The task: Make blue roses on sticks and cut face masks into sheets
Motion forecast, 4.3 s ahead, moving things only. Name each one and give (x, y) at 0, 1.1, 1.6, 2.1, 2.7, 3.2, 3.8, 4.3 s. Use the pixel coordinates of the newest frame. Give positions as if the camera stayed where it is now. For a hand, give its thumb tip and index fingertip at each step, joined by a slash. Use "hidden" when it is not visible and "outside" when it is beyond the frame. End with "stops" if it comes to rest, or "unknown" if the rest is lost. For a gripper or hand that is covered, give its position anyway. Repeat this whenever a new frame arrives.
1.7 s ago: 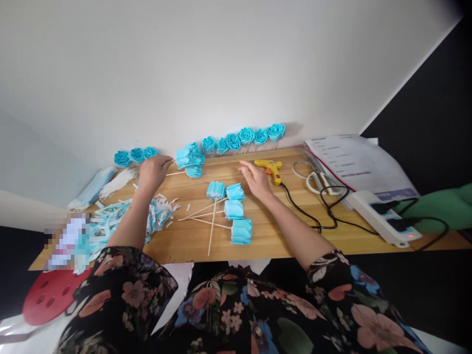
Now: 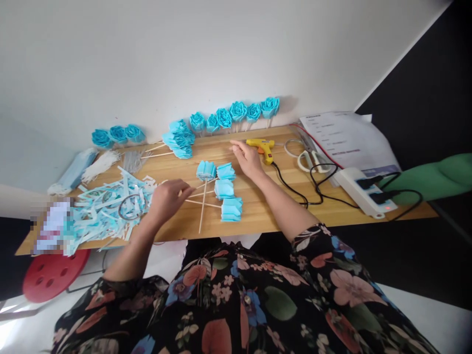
blue rose on a stick: (206, 172) (184, 167) (131, 133) (136, 121) (167, 112) (168, 119) (169, 121) (168, 126)
left hand: (193, 187)/(189, 195) (178, 178)/(181, 188) (147, 160)/(150, 161) (143, 144)/(150, 147) (153, 126)/(158, 126) (159, 130)/(162, 132) (161, 131)/(163, 133) (159, 134)/(161, 137)
right hand: (233, 146)/(228, 143) (233, 148)/(228, 147) (233, 149)/(227, 149) stops

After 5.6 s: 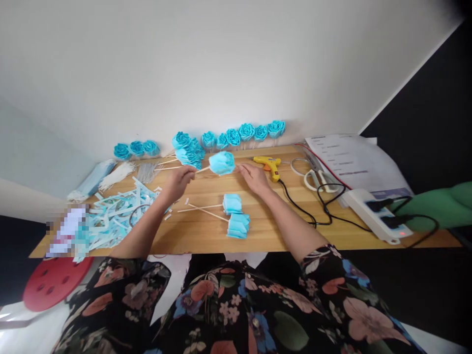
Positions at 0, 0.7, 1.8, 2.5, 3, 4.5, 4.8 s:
blue rose on a stick: (221, 164) (181, 159) (156, 132) (167, 151) (172, 140) (178, 146) (177, 146)
left hand: (191, 173)/(195, 176) (169, 172)/(167, 176) (157, 147)/(160, 152) (156, 157)/(160, 157) (161, 151)/(166, 150) (171, 154)/(172, 158) (169, 155)/(171, 157)

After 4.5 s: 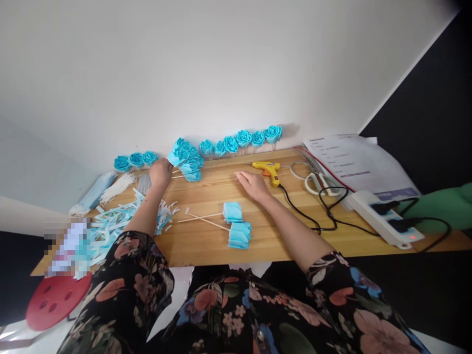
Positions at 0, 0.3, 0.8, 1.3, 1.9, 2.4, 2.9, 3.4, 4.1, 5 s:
blue rose on a stick: (232, 212) (232, 212) (232, 212) (232, 212) (232, 212) (232, 212) (232, 212) (232, 212) (214, 192) (157, 154)
left hand: (170, 164)/(172, 167) (169, 164)/(170, 167) (167, 167)/(167, 167) (157, 160)/(160, 154) (179, 162)/(173, 152) (182, 164)/(178, 156) (177, 168)/(169, 154) (198, 202)/(200, 195) (204, 203)/(201, 209) (166, 174)/(169, 171)

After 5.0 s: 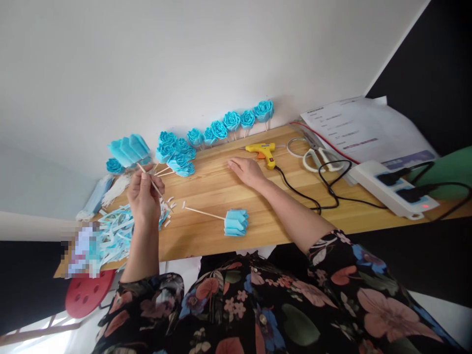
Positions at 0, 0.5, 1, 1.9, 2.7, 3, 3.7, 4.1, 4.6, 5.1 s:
blue rose on a stick: (131, 152) (132, 155) (212, 161) (221, 165) (235, 149) (226, 151) (202, 119) (229, 139) (231, 141) (221, 120)
left hand: (147, 173)/(153, 168) (163, 167)/(159, 160) (208, 174)/(208, 179) (210, 162)/(215, 161) (212, 163)/(217, 156) (151, 165)/(154, 157) (152, 172)/(155, 164) stops
right hand: (229, 162)/(227, 167) (229, 164)/(226, 167) (228, 165)/(224, 166) (232, 168)/(228, 167) (225, 155)/(232, 142) (218, 157)/(224, 149) (191, 121)/(201, 113) (219, 141)/(228, 130) (221, 148)/(227, 142) (210, 126)/(215, 122)

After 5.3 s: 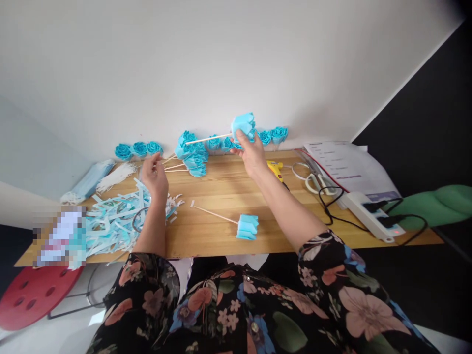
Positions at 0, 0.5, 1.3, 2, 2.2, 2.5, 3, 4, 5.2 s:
blue rose on a stick: (243, 128) (203, 138) (158, 126) (166, 132) (163, 133) (160, 120) (211, 145) (216, 159) (171, 132)
left hand: (158, 163)/(160, 153) (184, 155)/(187, 155) (159, 146)/(161, 143) (163, 148)/(165, 147) (160, 147)/(163, 146) (168, 144)/(171, 146) (205, 173)/(206, 170) (203, 182)/(205, 182) (167, 146)/(169, 145)
right hand: (235, 128)/(235, 126) (196, 158)/(202, 121) (251, 174)/(248, 164) (248, 178)/(243, 171) (248, 178)/(243, 171) (252, 171)/(248, 164) (239, 164)/(240, 170) (228, 168)/(235, 182) (246, 177)/(247, 187)

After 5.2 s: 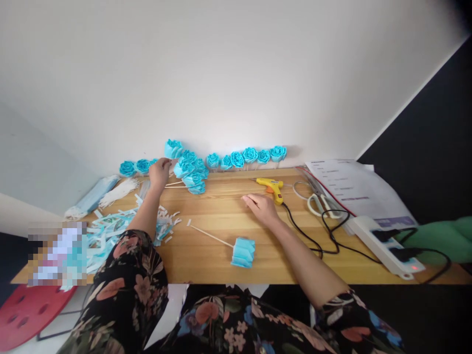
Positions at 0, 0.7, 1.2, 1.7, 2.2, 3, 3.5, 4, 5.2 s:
blue rose on a stick: (243, 253) (243, 253) (243, 253) (243, 253) (243, 253) (152, 156) (152, 151) (163, 158) (170, 162)
left hand: (169, 163)/(171, 162) (171, 163)/(174, 162) (171, 162)/(174, 162) (172, 163)/(175, 163) (170, 177)/(173, 171) (165, 182)/(167, 182) (158, 169)/(161, 167) (162, 174)/(165, 174) (167, 174)/(169, 177)

